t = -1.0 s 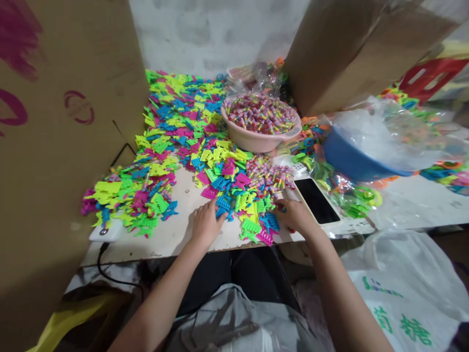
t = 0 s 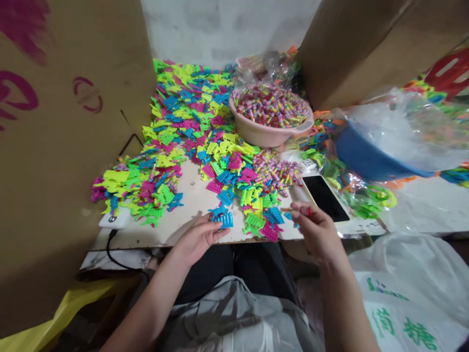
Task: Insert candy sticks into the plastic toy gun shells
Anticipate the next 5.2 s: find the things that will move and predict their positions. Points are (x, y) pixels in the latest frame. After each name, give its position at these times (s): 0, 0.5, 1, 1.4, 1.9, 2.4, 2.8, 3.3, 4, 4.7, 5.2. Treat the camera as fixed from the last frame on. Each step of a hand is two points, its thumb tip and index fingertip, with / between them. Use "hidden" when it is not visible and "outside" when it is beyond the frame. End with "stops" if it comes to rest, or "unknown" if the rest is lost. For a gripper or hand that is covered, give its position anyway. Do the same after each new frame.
blue toy gun shell: (223, 218) (226, 232) (225, 237) (223, 248) (219, 251) (215, 249) (214, 251) (168, 230) (98, 198) stops
blue toy gun shell: (227, 197) (227, 197) (227, 197) (227, 197) (227, 197) (227, 197) (227, 197) (227, 197) (228, 196) (228, 232) (229, 243)
candy stick: (302, 210) (248, 235) (243, 242) (240, 247) (235, 252) (232, 247) (231, 253) (172, 221) (93, 178) stops
candy stick: hidden hidden hidden hidden hidden hidden hidden hidden (259, 243) (252, 239) (247, 246)
left hand: (225, 224)/(218, 217) (241, 236)/(233, 223) (239, 241)/(235, 233) (232, 247)/(233, 248) (228, 253)/(227, 251) (225, 249)/(223, 249) (224, 254)/(221, 252) unknown
right hand: (288, 211)/(287, 209) (252, 242)/(243, 224) (251, 248)/(250, 253) (249, 253)/(244, 263) (240, 254)/(243, 261) (241, 252)/(236, 263) (234, 257)/(232, 259) (287, 193)/(287, 191) (259, 245)/(263, 246) (252, 242)/(250, 239) (250, 245)/(252, 252)

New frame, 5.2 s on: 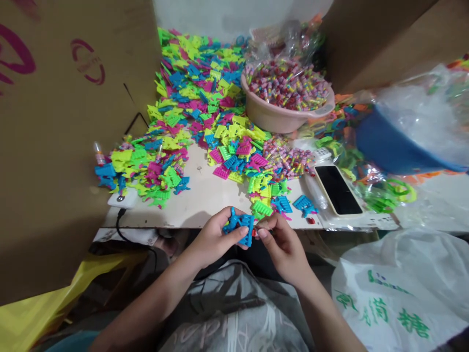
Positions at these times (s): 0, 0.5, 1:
blue toy gun shell: (240, 227) (235, 238) (121, 161)
candy stick: (257, 232) (251, 244) hidden
left hand: (254, 229)/(245, 222) (246, 242)/(238, 237) (133, 157)/(139, 145)
right hand: (261, 230)/(262, 238) (256, 245)/(258, 258) (297, 202)/(298, 192)

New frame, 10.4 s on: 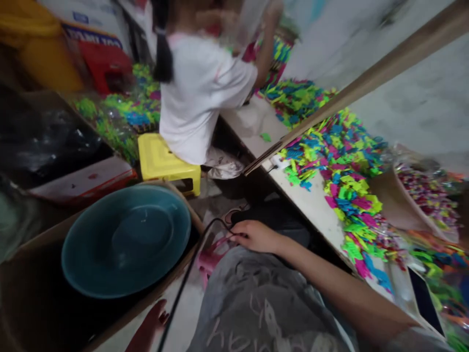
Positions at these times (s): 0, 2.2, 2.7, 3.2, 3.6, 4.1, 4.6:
green toy gun shell: hidden (385, 246) (385, 246) (385, 246) (385, 246) (385, 246) (373, 230)

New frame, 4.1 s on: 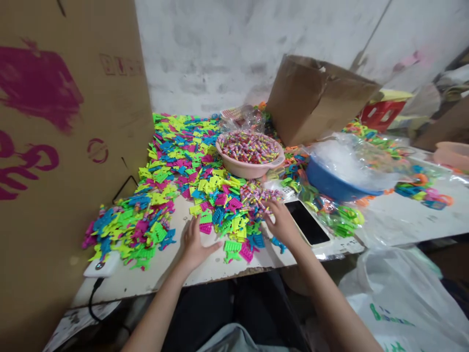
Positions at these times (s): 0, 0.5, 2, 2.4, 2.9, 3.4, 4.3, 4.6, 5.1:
green toy gun shell: (232, 250) (228, 241) (213, 249) (219, 268) (221, 276) (214, 281) (213, 308) (211, 327) (218, 338)
candy stick: hidden hidden hidden (240, 268) (240, 271) (232, 277) (239, 303) (234, 319) (238, 326)
left hand: (218, 239)/(203, 217) (229, 249)/(221, 226) (215, 256)/(213, 247) (230, 268)/(225, 264) (229, 279)/(227, 277) (221, 282)/(221, 279) (225, 305)/(226, 311) (219, 325)/(230, 321) (219, 332)/(234, 327)

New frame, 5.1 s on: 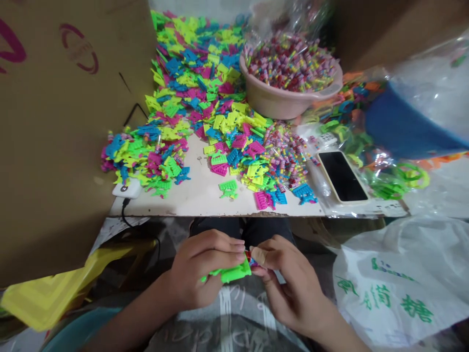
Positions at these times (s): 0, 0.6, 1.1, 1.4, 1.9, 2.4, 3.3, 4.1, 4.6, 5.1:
green toy gun shell: (231, 272) (234, 282) (234, 286) (234, 288) (234, 315) (225, 275) (238, 270) (232, 286) (224, 279) (225, 267)
candy stick: (251, 259) (251, 260) (253, 269) (254, 271) (255, 294) (246, 267) (247, 266) (246, 272) (244, 275) (241, 263)
left hand: (230, 261)/(248, 263) (238, 272)/(246, 268) (244, 290)/(249, 287) (246, 282)/(249, 285) (256, 306)/(253, 310) (236, 286)/(240, 286) (236, 280)/(241, 277) (233, 279)/(239, 285) (230, 277)/(237, 281) (229, 266)/(235, 270)
right hand: (264, 269)/(253, 274) (258, 269)/(249, 260) (262, 275)/(253, 272) (263, 276)/(251, 272) (261, 294)/(252, 310) (254, 276)/(247, 274) (257, 274)/(244, 265) (259, 276)/(257, 292) (246, 274)/(252, 287) (252, 267)/(245, 278)

